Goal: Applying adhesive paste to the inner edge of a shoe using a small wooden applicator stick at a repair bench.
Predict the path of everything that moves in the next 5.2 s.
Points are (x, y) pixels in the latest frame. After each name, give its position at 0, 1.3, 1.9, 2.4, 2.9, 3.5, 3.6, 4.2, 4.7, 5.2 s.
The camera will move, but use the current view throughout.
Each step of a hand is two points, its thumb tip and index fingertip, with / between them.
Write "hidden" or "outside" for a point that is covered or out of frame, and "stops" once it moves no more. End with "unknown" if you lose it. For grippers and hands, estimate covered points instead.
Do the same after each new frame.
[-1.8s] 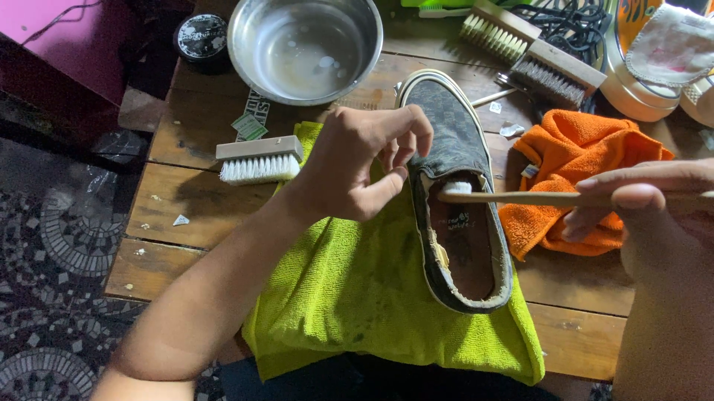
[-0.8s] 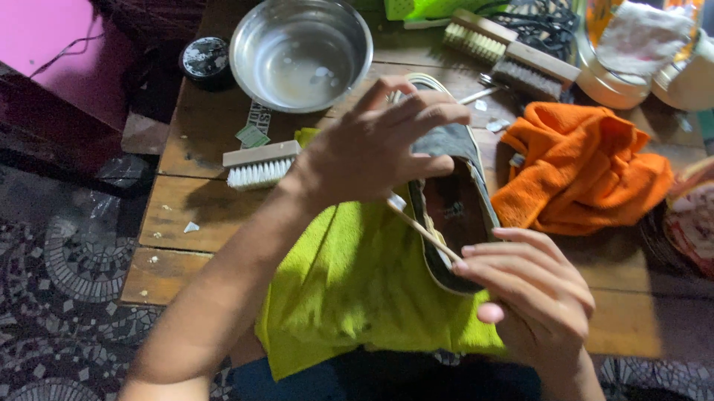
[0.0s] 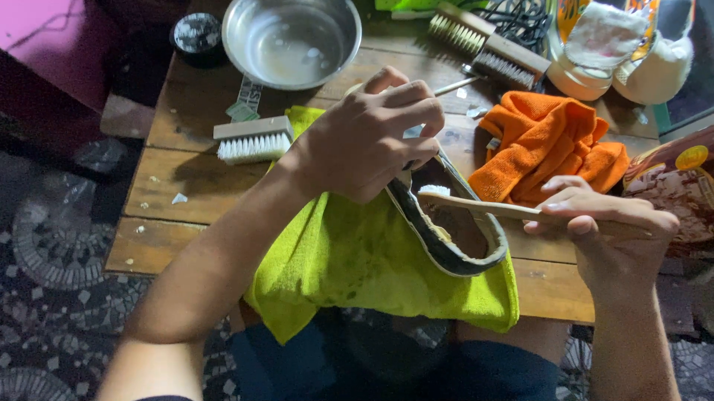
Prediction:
dark checkered slip-on shoe: (430, 187) (419, 186) (417, 188) (418, 183) (419, 182) (418, 185) (419, 184) (412, 183) stops
wooden toothbrush applicator: (530, 214) (487, 207) (490, 203) (494, 193) (493, 187) (491, 192) (492, 194) (522, 221) (481, 214) (493, 212)
left hand: (427, 157)/(427, 151) (397, 166)/(411, 160) (395, 163)/(407, 160) (396, 163)/(410, 160) (403, 168)/(411, 161) (399, 167)/(409, 162) (401, 165)/(407, 161) (398, 157)/(402, 157) (394, 160)/(398, 161) (398, 158)/(398, 162)
right hand: (573, 222)/(550, 210) (502, 200)/(492, 202) (556, 184)/(552, 177) (531, 184)/(523, 189) (509, 183)/(502, 188) (506, 186)/(499, 188) (520, 179)/(513, 187) (623, 249)/(585, 244) (508, 197)/(486, 195) (523, 201)/(490, 202)

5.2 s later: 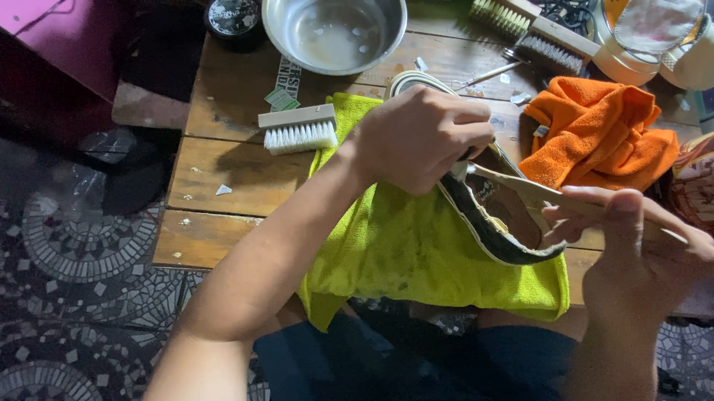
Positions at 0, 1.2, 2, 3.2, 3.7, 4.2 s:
wooden toothbrush applicator: (567, 200) (564, 193) (540, 213) (548, 201) (553, 191) (562, 193)
right hand: (609, 189)/(558, 191) (605, 170)/(554, 183) (572, 196)/(524, 211) (581, 187)/(535, 193) (575, 175)/(534, 180) (608, 175)/(550, 182)

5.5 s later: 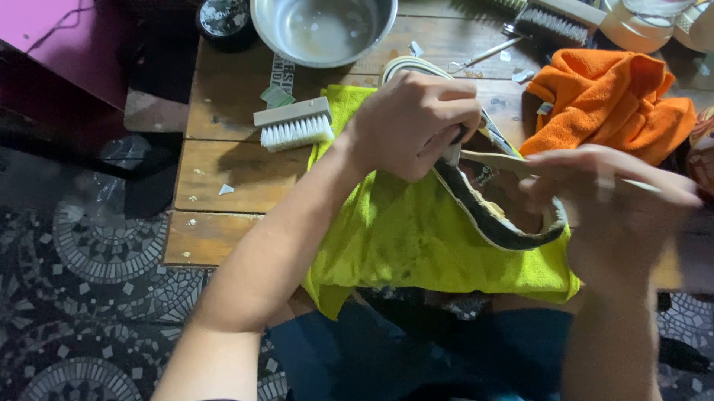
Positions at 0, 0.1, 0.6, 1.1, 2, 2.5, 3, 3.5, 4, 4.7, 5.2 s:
dark checkered slip-on shoe: (473, 157) (473, 156) (468, 156) (464, 157) (473, 158) (473, 157) (468, 155) (468, 154) (474, 148) (467, 115) (462, 112)
wooden toothbrush applicator: (551, 170) (550, 168) (530, 177) (527, 187) (572, 165) (568, 156) (540, 170) (532, 175) (603, 64) (524, 43) (524, 43)
orange microfiber cloth: (608, 106) (608, 106) (608, 106) (608, 106) (608, 106) (608, 106) (608, 106) (608, 106) (608, 106) (601, 81) (553, 70)
left hand: (447, 129)/(458, 133) (448, 127)/(457, 132) (448, 128)/(458, 134) (445, 130)/(457, 135) (443, 130)/(458, 137) (447, 132)/(457, 135) (448, 131)/(458, 136) (450, 128)/(456, 134) (448, 109)/(462, 121) (442, 82)/(458, 97) (454, 83)/(463, 99)
right hand: (596, 146)/(545, 159) (581, 151)/(533, 159) (551, 156)/(517, 168) (560, 170)/(520, 175) (607, 137)/(555, 156) (617, 126)/(548, 151) (596, 156)/(533, 170) (586, 163)/(529, 171) (650, 45)/(598, 55) (593, 144)/(544, 133) (555, 117)/(520, 107)

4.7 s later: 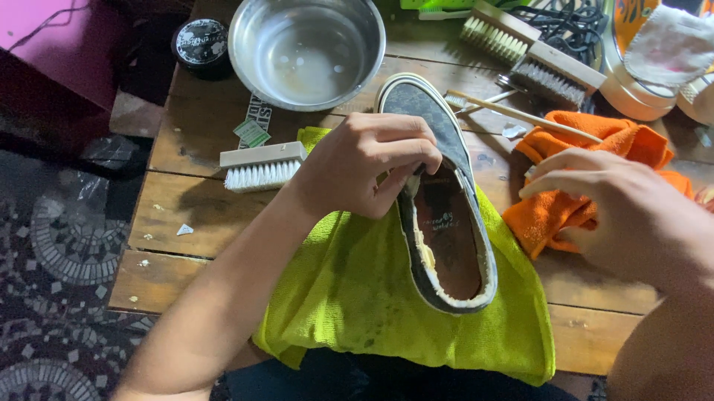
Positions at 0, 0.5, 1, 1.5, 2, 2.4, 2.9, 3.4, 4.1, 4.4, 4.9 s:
dark checkered slip-on shoe: (438, 194) (431, 192) (424, 207) (431, 211) (430, 210) (428, 210) (427, 212) (431, 212) (431, 198) stops
wooden toothbrush applicator: (524, 116) (524, 116) (524, 116) (524, 116) (524, 116) (524, 116) (524, 116) (524, 116) (524, 116) (510, 112) (519, 117)
orange microfiber cloth: (586, 173) (519, 188) (486, 209) (477, 184) (490, 192) (491, 187) (494, 191) (511, 185) (589, 184) (552, 205) (552, 205)
left hand: (413, 154)/(429, 174) (425, 159)/(434, 178) (428, 204)/(368, 176) (379, 173)/(354, 166) (379, 167)/(369, 171) (393, 169)/(373, 171) (407, 165)/(397, 165) (449, 216)/(421, 193) (412, 191)/(419, 165) (419, 178)/(418, 203) (422, 181)/(450, 184)
right hand: (579, 219)/(528, 201) (535, 203)/(497, 189) (409, 180)/(444, 175) (429, 205)/(436, 213) (405, 238)/(478, 248) (414, 230)/(413, 207) (402, 229)/(463, 241) (416, 214)/(452, 230) (679, 116)/(679, 141) (533, 129)/(524, 112) (532, 125)/(528, 116)

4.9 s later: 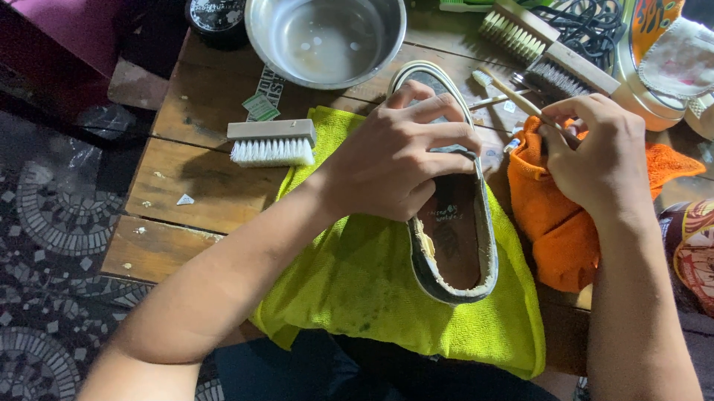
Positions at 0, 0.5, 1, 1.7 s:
wooden toothbrush applicator: (538, 114) (601, 181) (513, 204) (539, 191)
left hand: (438, 168)/(466, 173) (429, 194)/(465, 167) (424, 194)/(467, 165) (479, 340)/(454, 272)
right hand: (547, 126)/(543, 116) (624, 120)/(621, 155) (485, 166)/(546, 202) (524, 140)/(586, 185)

